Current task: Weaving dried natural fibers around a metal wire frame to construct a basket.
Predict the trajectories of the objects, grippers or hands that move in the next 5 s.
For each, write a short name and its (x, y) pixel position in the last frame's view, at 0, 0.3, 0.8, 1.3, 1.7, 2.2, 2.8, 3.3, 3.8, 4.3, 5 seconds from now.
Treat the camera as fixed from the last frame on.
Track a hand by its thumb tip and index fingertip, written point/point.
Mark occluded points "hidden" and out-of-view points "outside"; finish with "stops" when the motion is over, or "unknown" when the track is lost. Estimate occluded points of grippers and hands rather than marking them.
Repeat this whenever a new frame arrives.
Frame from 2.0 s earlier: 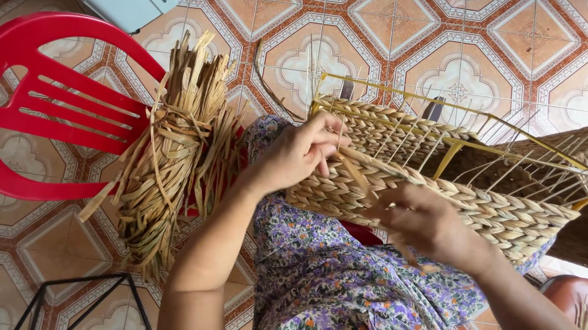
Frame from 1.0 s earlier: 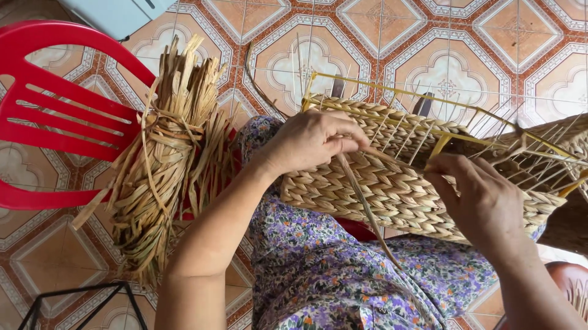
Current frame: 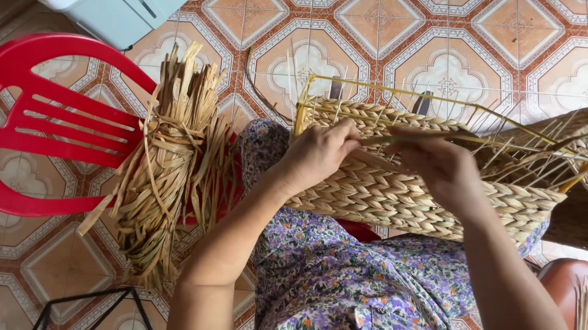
tan-brown dried fiber strand: (379, 162) (359, 159) (373, 173) (379, 193) (463, 152) (470, 158) (422, 177) (412, 171) (387, 169) (412, 201) (404, 200)
greenish-tan dried fiber strand: (413, 138) (429, 105) (395, 164) (411, 187) (414, 193) (385, 198) (391, 205) (396, 185) (407, 143) (416, 168) (423, 174)
left hand: (358, 151)/(356, 148) (353, 140)/(352, 138) (361, 138)/(363, 141) (365, 137)/(361, 135) (376, 156)/(368, 156) (365, 143)/(365, 136) (379, 152)/(383, 153) (380, 159)/(389, 130) (381, 152)/(382, 148) (396, 157)/(399, 155) (392, 169)/(391, 150)
right hand: (403, 158)/(395, 136) (367, 160)/(366, 154) (415, 173)/(429, 171) (414, 236)/(414, 211) (522, 194)/(527, 181) (405, 146)/(400, 143) (435, 186)/(443, 180) (410, 224)/(399, 208) (395, 163)/(397, 148) (428, 176)/(436, 170) (432, 200)/(439, 193)

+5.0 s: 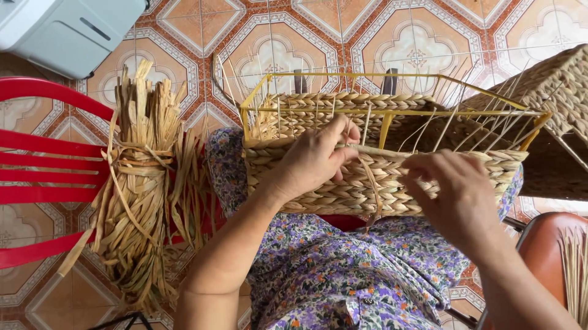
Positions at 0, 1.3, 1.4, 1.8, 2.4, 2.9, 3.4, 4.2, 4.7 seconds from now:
partly woven basket on yellow wire frame: (386, 150) (388, 150) (388, 152) (389, 149) (385, 150) (387, 148) (389, 152) (352, 164) (373, 155)
tan-brown dried fiber strand: (373, 183) (406, 154) (400, 160) (395, 162) (393, 165) (391, 168) (404, 191) stops
greenish-tan dried fiber strand: (388, 154) (383, 180) (380, 180) (381, 178) (370, 129) (392, 147) (400, 151) (408, 155) (429, 148)
left hand: (357, 154)/(352, 135) (366, 145)/(369, 144) (370, 145)/(373, 142) (340, 130)/(346, 124) (369, 145)/(360, 143) (373, 141)/(371, 142) (265, 140)/(274, 132) (300, 162)/(308, 149) (182, 176)/(182, 170)
right hand: (400, 178)/(407, 170) (420, 164)/(430, 150) (421, 169)/(429, 160) (416, 183)/(425, 172) (375, 135)/(379, 121) (405, 133)/(401, 121) (417, 147)/(417, 133) (431, 155)/(425, 144) (474, 172)/(460, 166)

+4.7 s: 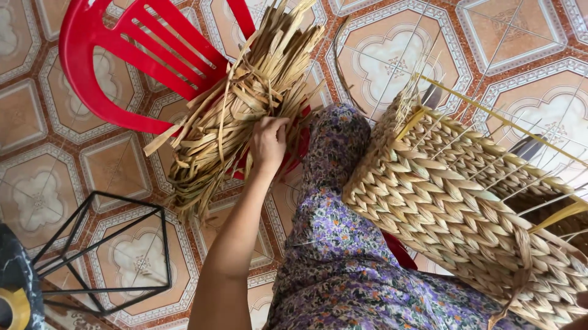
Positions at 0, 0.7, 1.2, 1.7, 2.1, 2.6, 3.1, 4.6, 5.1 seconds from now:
partly woven basket on yellow wire frame: (478, 209) (480, 207) (478, 201) (571, 242) (571, 242) (571, 242) (571, 242) (572, 230) (550, 224)
tan-brown dried fiber strand: (524, 266) (524, 266) (524, 266) (524, 266) (524, 266) (524, 266) (524, 266) (526, 265) (503, 269)
greenish-tan dried fiber strand: (551, 238) (550, 241) (546, 231) outside outside outside outside outside hidden
wide pale dried fiber strand: hidden hidden (187, 47) (425, 200) (465, 227) (456, 271) (485, 323) outside outside
left hand: (283, 124)/(287, 119) (294, 96)/(294, 97) outside (386, 116)/(412, 142) (450, 231)/(493, 190) (487, 278)/(493, 278) outside/(481, 328) (518, 210)/(523, 202) (503, 195)/(497, 196)
right hand: outside/(581, 276) (587, 302)/(571, 288) (561, 275)/(552, 264) (435, 277)/(444, 219) (515, 284)/(524, 252) (445, 310)/(443, 307) outside (546, 256)/(558, 246) (536, 223)/(548, 217)

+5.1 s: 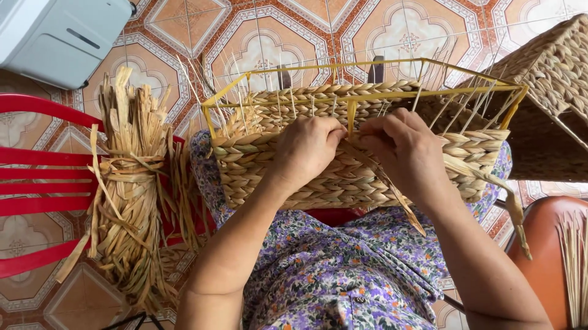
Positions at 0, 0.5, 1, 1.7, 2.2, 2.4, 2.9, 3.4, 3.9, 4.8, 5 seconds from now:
partly woven basket on yellow wire frame: (360, 139) (358, 139) (359, 138) (358, 137) (359, 136) (358, 138) (357, 139) (359, 139) (360, 139) (351, 164) (352, 166)
tan-brown dried fiber strand: (390, 185) (395, 192) (386, 184) (393, 157) (390, 155) (388, 155) (389, 164) (390, 173) hidden hidden hidden
greenish-tan dried fiber strand: hidden hidden hidden (383, 125) (442, 118) (450, 123) (434, 128) (418, 132) hidden hidden hidden
wide pale dried fiber strand: (464, 169) (456, 173) (457, 163) (415, 155) (482, 183) (417, 170) (427, 183) (420, 196) (391, 171) (501, 95) (500, 132)
left hand: (343, 132)/(342, 135) (334, 130)/(335, 140) (342, 129)/(343, 137) (350, 145)/(366, 123) (356, 144)/(367, 129) (362, 143)/(369, 130) (360, 142)/(360, 135) (372, 135)/(375, 131) (371, 132)/(372, 128) (365, 151)/(368, 148) (368, 154)/(369, 147)
right hand: (366, 140)/(368, 131) (359, 129)/(361, 120) (363, 137)/(359, 126) (407, 173)/(412, 166) (390, 148)/(393, 135) (404, 141)/(403, 128) (369, 139)/(370, 128) (412, 150)/(415, 130) (386, 176)/(400, 156) (389, 146)/(383, 139) (394, 159)/(390, 150)

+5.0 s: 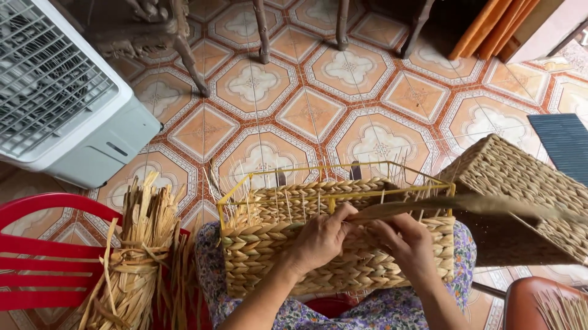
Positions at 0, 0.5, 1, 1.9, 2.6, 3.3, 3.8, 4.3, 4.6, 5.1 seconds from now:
partly woven basket on yellow wire frame: (338, 231) (335, 228) (336, 221) (337, 214) (335, 210) (333, 211) (334, 210) (334, 209) (333, 207) (333, 213)
wide pale dried fiber strand: (455, 203) (404, 231) (415, 230) (428, 233) (423, 243) (452, 177) (459, 215) (421, 211) (437, 214) (429, 226)
left hand: (353, 221)/(353, 215) (367, 223)/(372, 221) (362, 222)/(355, 204) (367, 209)/(367, 204) (372, 199)/(373, 195) (385, 205)/(379, 200) (387, 202)/(388, 203) (394, 200)/(393, 198) (388, 204)/(385, 195) (405, 212)/(405, 211)
right hand: (376, 225)/(372, 217) (380, 240)/(385, 215) (391, 252)/(399, 237) (387, 207)/(385, 193) (423, 219)/(434, 213) (414, 217)/(414, 210) (407, 215)/(406, 208) (438, 217)/(453, 216) (423, 238)/(434, 232) (434, 208)/(434, 201)

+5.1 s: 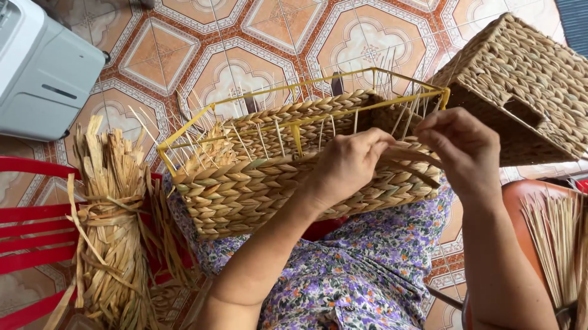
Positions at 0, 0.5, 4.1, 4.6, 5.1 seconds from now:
partly woven basket on yellow wire frame: (308, 156) (307, 153) hidden hidden (336, 139)
tied bundle of dried fibers: (110, 227) (110, 227) (90, 238) (97, 234) (69, 246)
wide pale dried fiber strand: (415, 156) (432, 164) hidden hidden hidden
thin pale dried fiber strand: hidden hidden hidden (71, 231) outside
left hand: (388, 144)/(388, 142) (390, 156)/(392, 144) (97, 258)/(60, 254) (91, 240)/(77, 244) outside
right hand: (422, 134)/(421, 127) (421, 128)/(410, 117) unknown

